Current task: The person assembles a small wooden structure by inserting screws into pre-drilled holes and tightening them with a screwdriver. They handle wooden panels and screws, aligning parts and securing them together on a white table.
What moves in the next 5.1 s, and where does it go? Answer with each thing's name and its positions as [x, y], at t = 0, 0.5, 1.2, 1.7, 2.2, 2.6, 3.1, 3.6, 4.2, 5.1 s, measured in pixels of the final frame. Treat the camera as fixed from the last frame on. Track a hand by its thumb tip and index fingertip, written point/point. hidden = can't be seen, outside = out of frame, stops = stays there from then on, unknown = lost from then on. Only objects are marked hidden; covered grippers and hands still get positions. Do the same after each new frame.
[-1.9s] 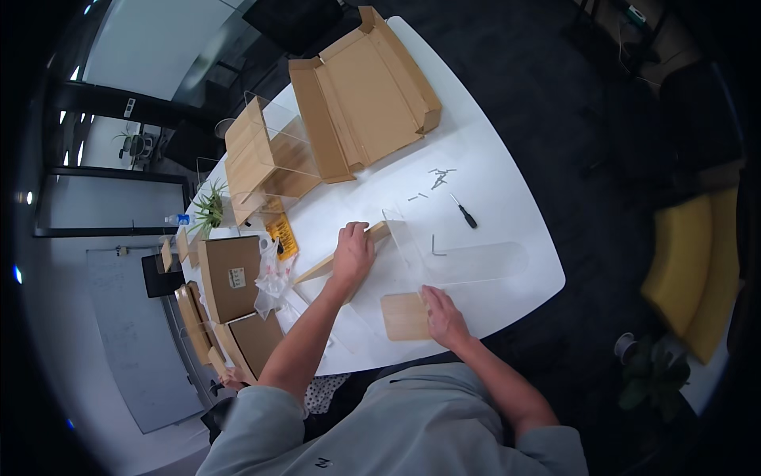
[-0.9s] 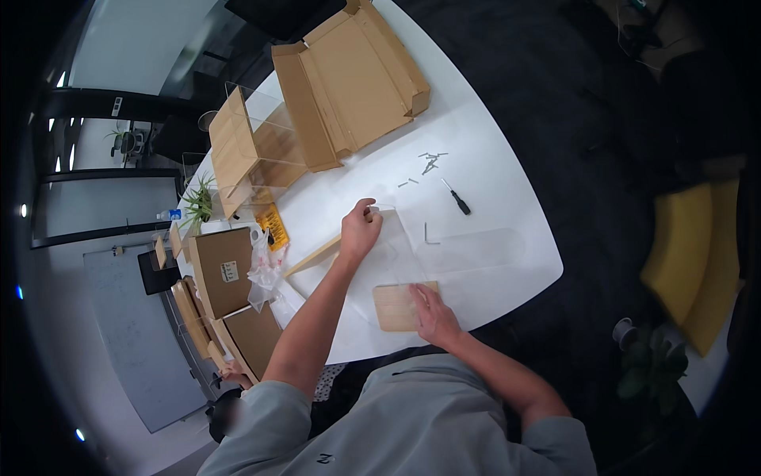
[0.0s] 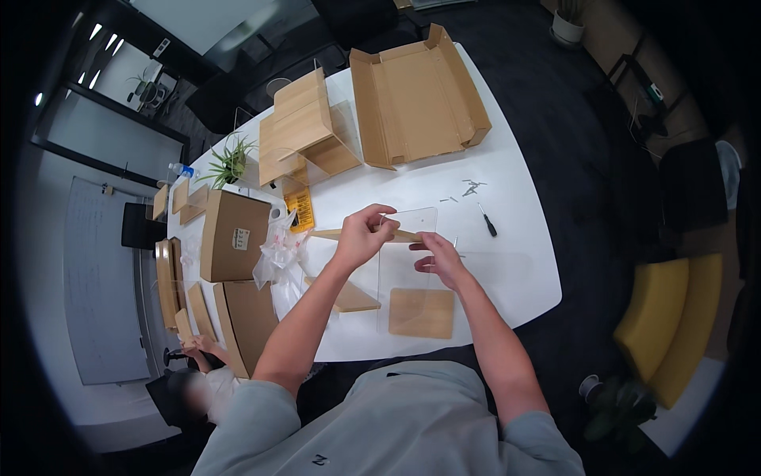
long wooden board: [383, 236] [390, 229] [371, 228] [355, 229] [348, 218] [348, 223] stops
clear acrylic panel with small wooden shelf: [405, 271] [395, 268] [373, 276] [358, 281] [353, 274] stops
left hand: [391, 224]/[394, 216] [374, 210]/[378, 200] [339, 211]/[346, 202] [327, 217]/[332, 215] [321, 214]/[327, 204] [319, 224]/[325, 212] stops
right hand: [425, 233]/[415, 235] [426, 227]/[414, 230] [394, 229]/[396, 222] [374, 236]/[384, 220] [371, 212]/[377, 208] [369, 225]/[377, 211] [371, 230]/[381, 210] [373, 231]/[382, 210] [371, 233]/[380, 213] [368, 232]/[377, 215]

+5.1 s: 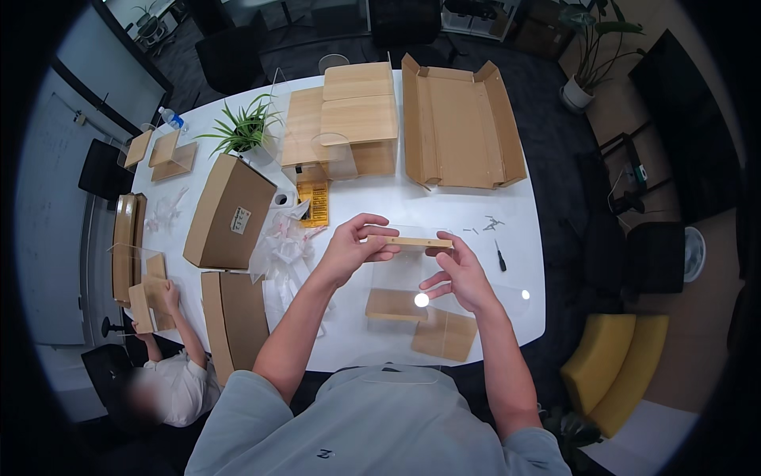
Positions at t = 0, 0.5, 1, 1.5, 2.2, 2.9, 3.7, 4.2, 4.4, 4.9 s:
long wooden board: [413, 243] [412, 241] [412, 240] [409, 240] [410, 241] [415, 239] [400, 237] [395, 235] [396, 237] [420, 239]
small metal screw: [474, 231] [474, 231] [474, 231] [474, 231] [475, 231] [466, 213] [398, 232] [392, 230] [395, 229] hidden
right hand: [439, 254]/[438, 236] [438, 254]/[437, 235] [437, 251]/[437, 233] [436, 250]/[436, 233] [473, 241]/[474, 235] [470, 217]/[467, 213] [407, 233]/[405, 230] [398, 236]/[404, 234] [397, 235]/[408, 234] [504, 205]/[509, 210]

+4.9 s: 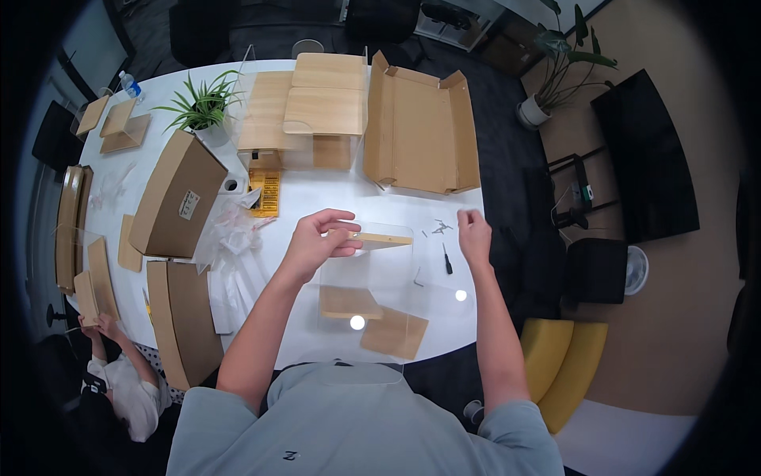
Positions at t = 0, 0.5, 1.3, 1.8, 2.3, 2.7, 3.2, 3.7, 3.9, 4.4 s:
black-handled screwdriver: [447, 261] [444, 261] [399, 215] [377, 217] [377, 219] [373, 220] stops
left hand: [345, 232]/[353, 219] [337, 232]/[342, 220] [353, 219]/[366, 219] [355, 219]/[369, 217] [355, 219]/[368, 219] [358, 217]/[370, 215] [359, 219]/[371, 217] [357, 219]/[368, 210] stops
right hand: [459, 212]/[462, 217] [437, 270]/[447, 266] [408, 221]/[406, 213] [398, 218]/[397, 216] [392, 220]/[397, 214] [399, 226]/[391, 219] [406, 228]/[392, 225] [396, 224]/[389, 219] stops

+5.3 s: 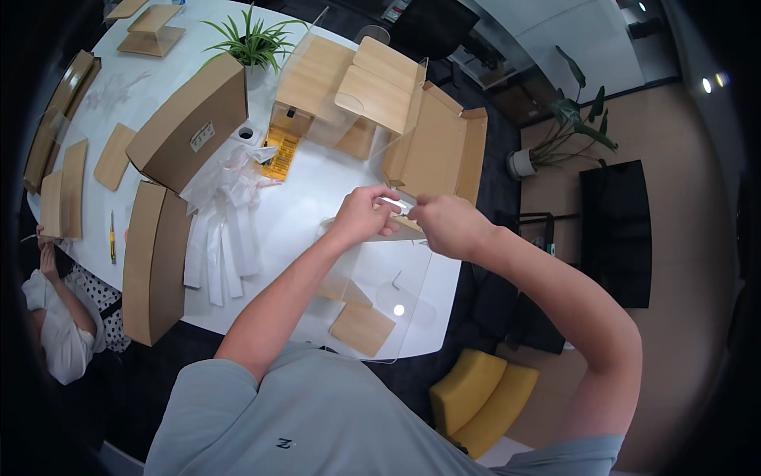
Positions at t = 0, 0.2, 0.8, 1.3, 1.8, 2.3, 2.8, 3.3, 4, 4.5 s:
black-handled screwdriver: [411, 215] [417, 219] [418, 216] [410, 216] [404, 216] [426, 219] [418, 276] [411, 268] [407, 278] [407, 278]
small metal screw: hidden hidden hidden hidden hidden hidden [407, 240] [407, 240] [403, 235] [436, 232]
left hand: [386, 209]/[396, 201] [387, 211]/[396, 202] [386, 208]/[395, 199] [385, 209]/[395, 201] [383, 211]/[393, 204] [382, 208]/[390, 200] [371, 210]/[375, 201] [367, 206]/[370, 197] unknown
right hand: [421, 222]/[417, 220] [424, 220]/[417, 217] [421, 215]/[414, 215] [426, 226]/[420, 222] [423, 229]/[421, 225] [420, 219]/[414, 215] [410, 279]/[409, 279] [399, 269]/[401, 267] [401, 243]/[401, 240] [436, 233]/[438, 230]

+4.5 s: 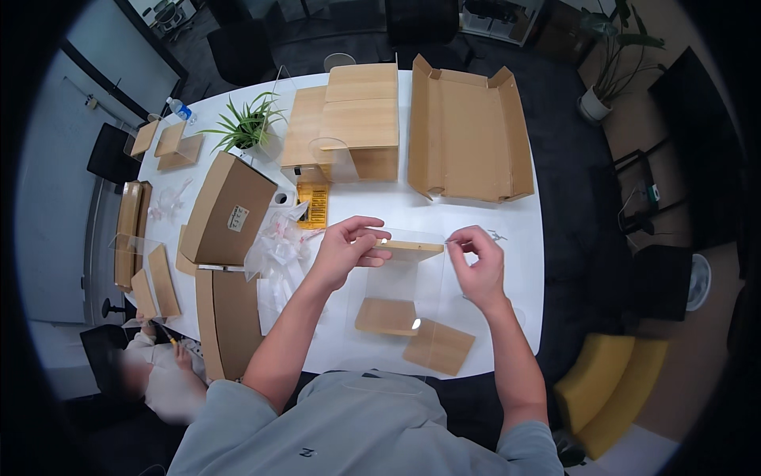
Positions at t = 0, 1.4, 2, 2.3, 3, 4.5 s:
small metal screw: [447, 243] [421, 245] [420, 245] [420, 245] hidden [426, 246]
right hand: [452, 243]/[454, 239] [430, 247]/[428, 245] [432, 243]/[439, 248] [427, 241]/[439, 251] [405, 234]/[424, 234] [438, 213]/[449, 221]

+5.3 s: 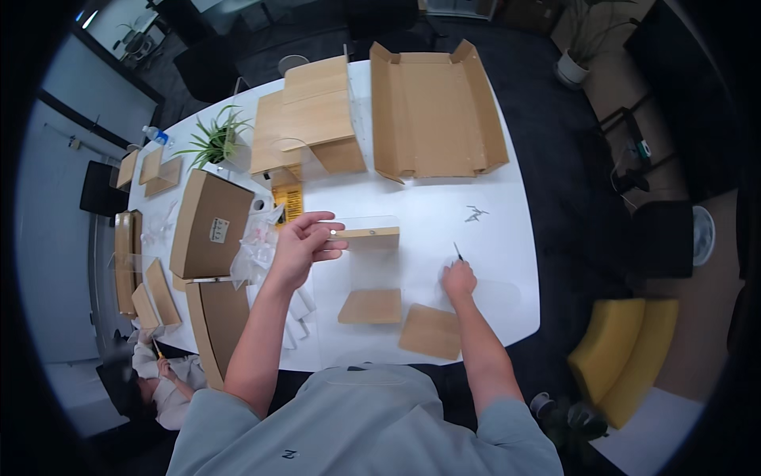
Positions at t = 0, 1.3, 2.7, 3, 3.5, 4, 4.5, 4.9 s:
clear acrylic panel with small wooden shelf: [367, 289] [375, 299] [379, 300] [379, 299] [371, 295] [369, 283] [368, 285] [368, 292]
black-handled screwdriver: [459, 256] [459, 256] [459, 256] [459, 256] [459, 256] [459, 256] [461, 253] [423, 207]
L-shaped metal hex key: [446, 273] [362, 235] [337, 239] [338, 235] [446, 254] [425, 277] stops
left hand: [327, 228]/[332, 217] [351, 223]/[359, 210] [354, 222]/[364, 210] [353, 222]/[362, 209] [345, 225]/[354, 211] [334, 224]/[339, 214] [333, 227]/[340, 218] [339, 227]/[347, 213]
right hand: [446, 268]/[454, 269] [395, 223]/[401, 222] [396, 220]/[401, 215] [400, 212]/[406, 207] [460, 255]/[463, 256] [435, 261]/[437, 263] [463, 257]/[468, 255] [445, 212]/[447, 209]

